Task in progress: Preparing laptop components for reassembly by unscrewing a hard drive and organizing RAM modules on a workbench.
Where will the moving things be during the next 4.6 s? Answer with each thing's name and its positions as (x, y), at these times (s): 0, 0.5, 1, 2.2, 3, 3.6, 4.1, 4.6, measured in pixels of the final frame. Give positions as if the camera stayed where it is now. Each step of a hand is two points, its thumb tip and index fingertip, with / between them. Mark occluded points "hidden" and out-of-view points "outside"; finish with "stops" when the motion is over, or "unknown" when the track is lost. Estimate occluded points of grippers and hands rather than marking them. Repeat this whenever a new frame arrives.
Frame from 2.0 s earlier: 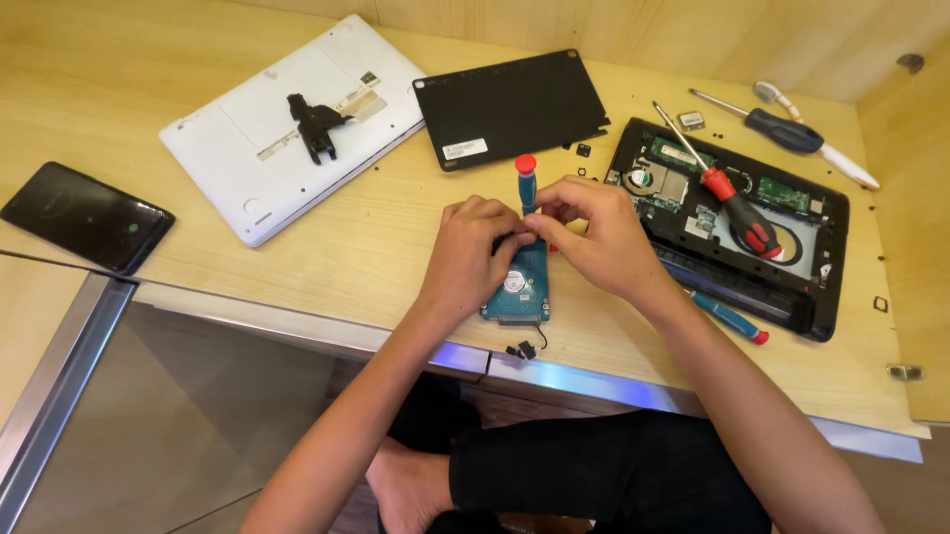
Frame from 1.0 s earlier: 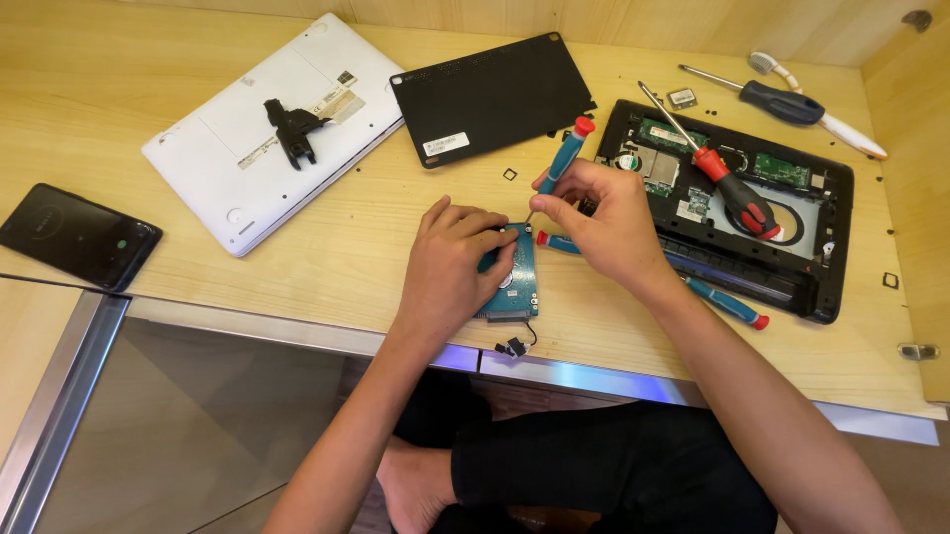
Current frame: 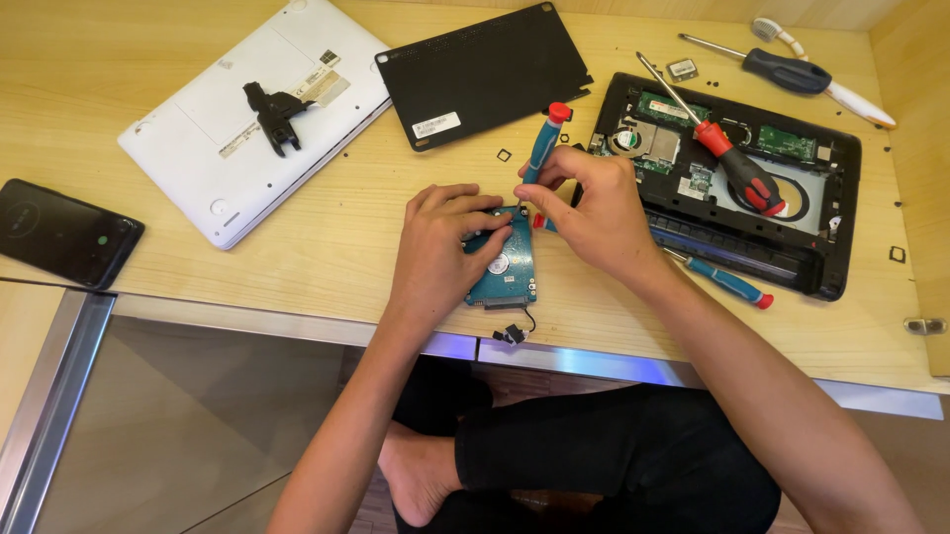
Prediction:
teal precision screwdriver with red cap: (542, 148) (549, 145) (546, 149) (531, 165) (625, 122) (562, 161) stops
left hand: (507, 233)/(511, 219) (509, 229)/(515, 215) (506, 230)/(511, 216) (510, 207)/(513, 200) (511, 241)/(517, 222) stops
right hand: (514, 186)/(527, 186) (518, 182)/(528, 178) (517, 185)/(526, 183) (508, 200)/(522, 191) (572, 156)/(585, 148) (525, 193)/(531, 187) stops

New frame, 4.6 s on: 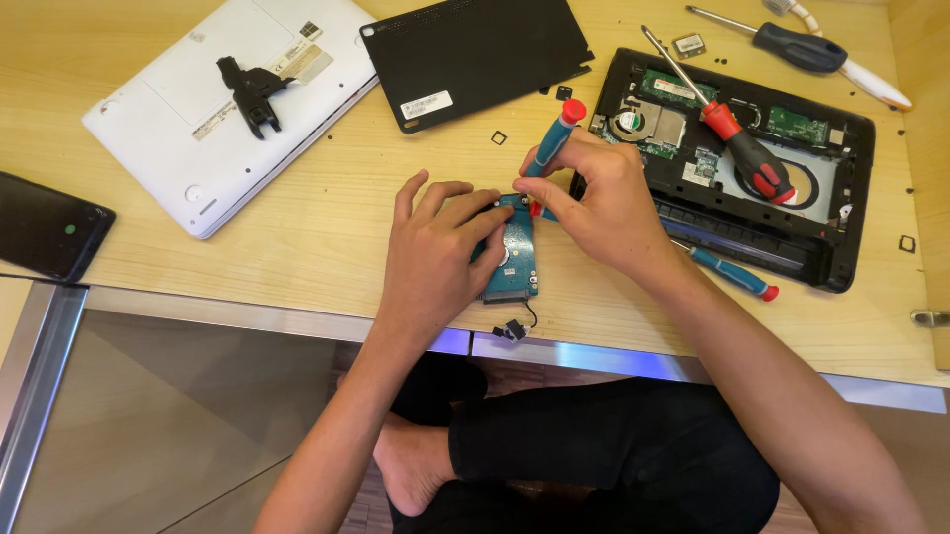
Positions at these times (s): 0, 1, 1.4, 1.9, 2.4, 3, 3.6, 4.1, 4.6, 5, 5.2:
teal precision screwdriver with red cap: (551, 145) (547, 146) (662, 84) (712, 147) (582, 262) (585, 92) (552, 142) (542, 138) (530, 142) (540, 145) (540, 145)
right hand: (516, 181)/(520, 173) (509, 179)/(535, 183) (590, 107)/(607, 137) (650, 206)/(666, 196) (622, 284)/(637, 275) (578, 142)/(569, 150) (517, 180)/(518, 177) stops

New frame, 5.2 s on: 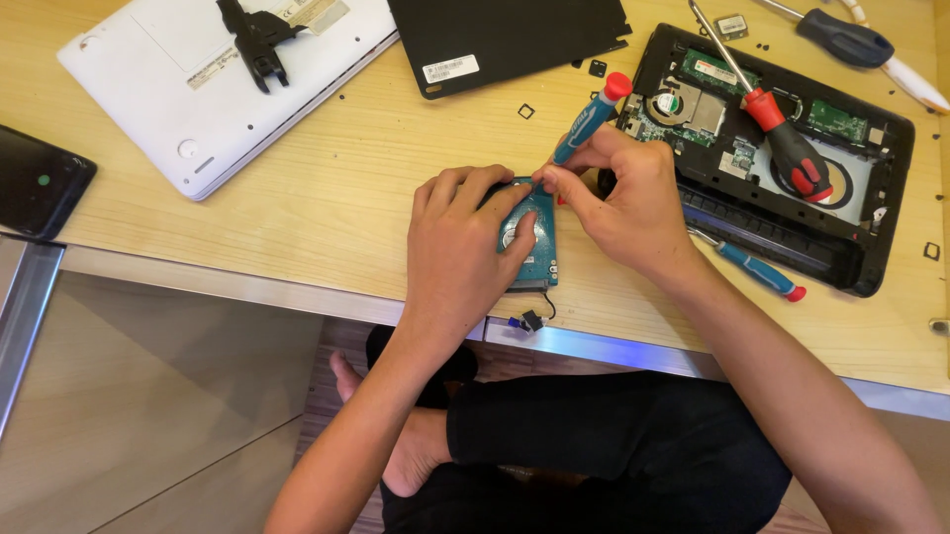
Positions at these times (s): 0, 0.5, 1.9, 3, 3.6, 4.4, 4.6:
teal precision screwdriver with red cap: (580, 131) (589, 132) (570, 123) (548, 147) (655, 97) (586, 216) (610, 268)
left hand: (526, 216)/(524, 190) (526, 217)/(525, 192) (543, 214)/(551, 194) (548, 207)/(543, 196) (547, 207)/(550, 184) (533, 210)/(537, 198) (514, 197)/(523, 182)
right hand: (543, 170)/(549, 169) (545, 168)/(550, 169) (549, 164)/(561, 167) (548, 177)/(562, 185) (598, 133)/(603, 155) (623, 255)/(652, 260) (652, 282)/(678, 285)

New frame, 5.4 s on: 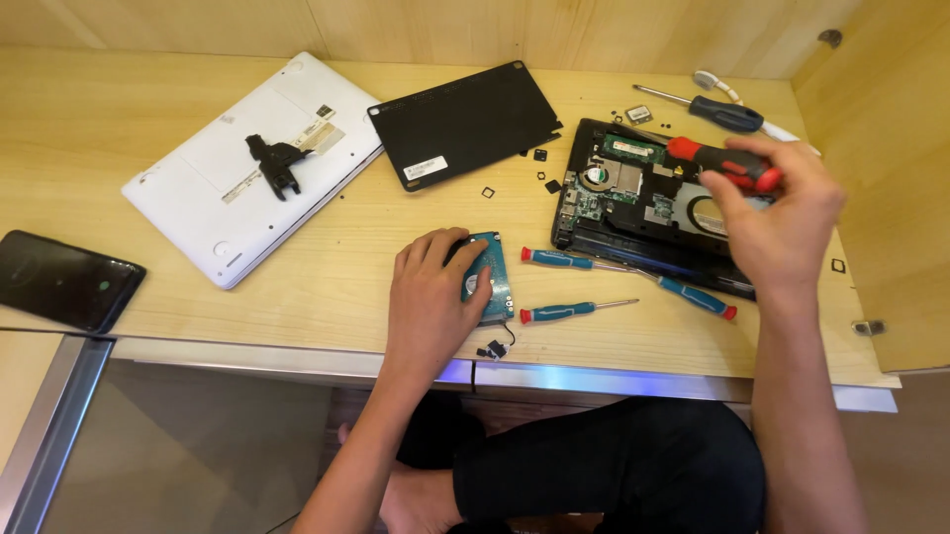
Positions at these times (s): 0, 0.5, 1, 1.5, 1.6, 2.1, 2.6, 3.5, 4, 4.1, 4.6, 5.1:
large red and black screwdriver: (696, 153) (541, 179) (557, 180) (564, 180) (563, 180) (556, 179) (527, 186) (528, 190) (538, 190) (543, 187) (561, 179) (559, 181)
right hand: (702, 174)/(730, 140) (535, 160)/(558, 157) (567, 161)/(581, 158) (574, 159)/(588, 163) (569, 160)/(584, 169) (550, 162)/(573, 158) (505, 193)/(538, 158) (503, 222)/(521, 195) (507, 220)/(531, 189) (514, 214)/(538, 188) (524, 205)/(551, 191) (525, 204)/(546, 192)

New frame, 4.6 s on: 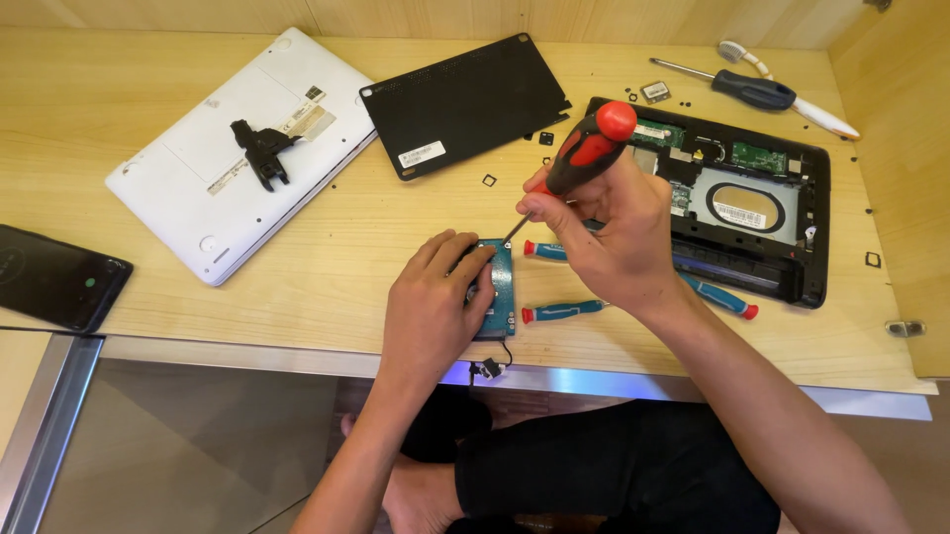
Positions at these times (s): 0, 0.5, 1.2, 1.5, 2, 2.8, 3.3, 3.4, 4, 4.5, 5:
large red and black screwdriver: (564, 169) (563, 172) (569, 169) (576, 167) (582, 166) (566, 169) (513, 184) (503, 178) (490, 187) (501, 167) (506, 176)
left hand: (487, 263)/(490, 249) (483, 264)/(488, 246) (517, 277)/(489, 258) (508, 282)/(490, 256) (503, 284)/(497, 257) (489, 283)/(494, 258) (479, 273)/(486, 249) (488, 247)/(489, 220) (496, 239)/(507, 235) (502, 241)/(503, 224) (496, 239)/(510, 245)
right hand: (524, 199)/(554, 183) (524, 197)/(548, 184) (530, 193)/(554, 178) (542, 190)/(560, 175) (541, 192)/(561, 172) (530, 196)/(549, 177) (486, 217)/(502, 186) (477, 218)/(498, 178) (491, 225)/(469, 208) (481, 218)/(489, 213) (482, 226)/(475, 213)

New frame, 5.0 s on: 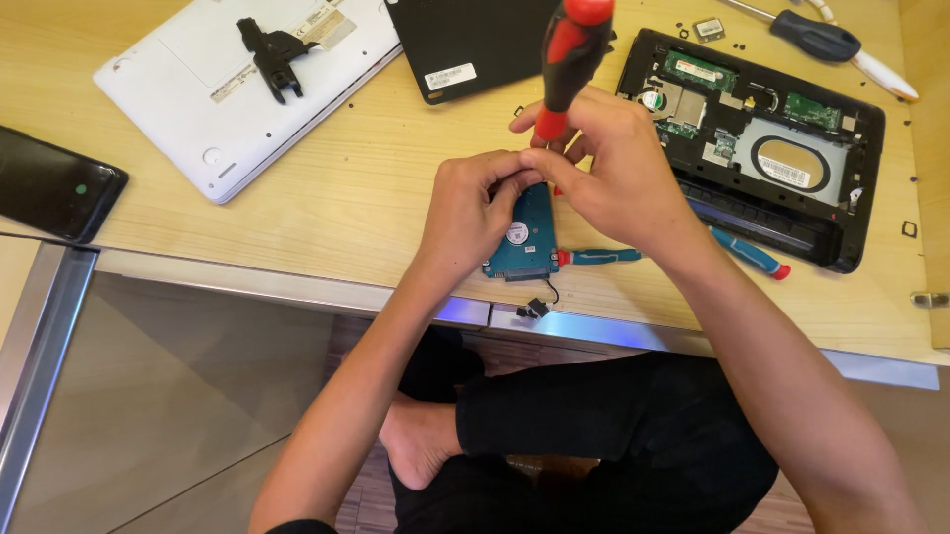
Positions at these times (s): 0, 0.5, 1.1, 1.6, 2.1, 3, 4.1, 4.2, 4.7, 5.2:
large red and black screwdriver: (560, 95) (582, 106) (709, 59) (644, 84) (618, 91) (566, 103) (535, 103) (539, 105) (545, 93) (692, 49)
left hand: (534, 170)/(548, 178) (516, 170)/(545, 138) (528, 190)/(530, 192) (528, 201)/(524, 189) (526, 203)/(524, 192) (534, 181)/(552, 171) (532, 176)/(548, 165) (534, 177)/(550, 161) (540, 182)/(549, 180) (467, 186)/(513, 147)
right hand: (525, 151)/(519, 136) (525, 158)/(561, 160) (606, 97)/(612, 114) (568, 133)/(580, 143) (549, 142)/(564, 153) (521, 163)/(524, 159) (524, 178)/(538, 181) (527, 162)/(518, 163) (533, 160)/(546, 174) (631, 88)/(632, 111)

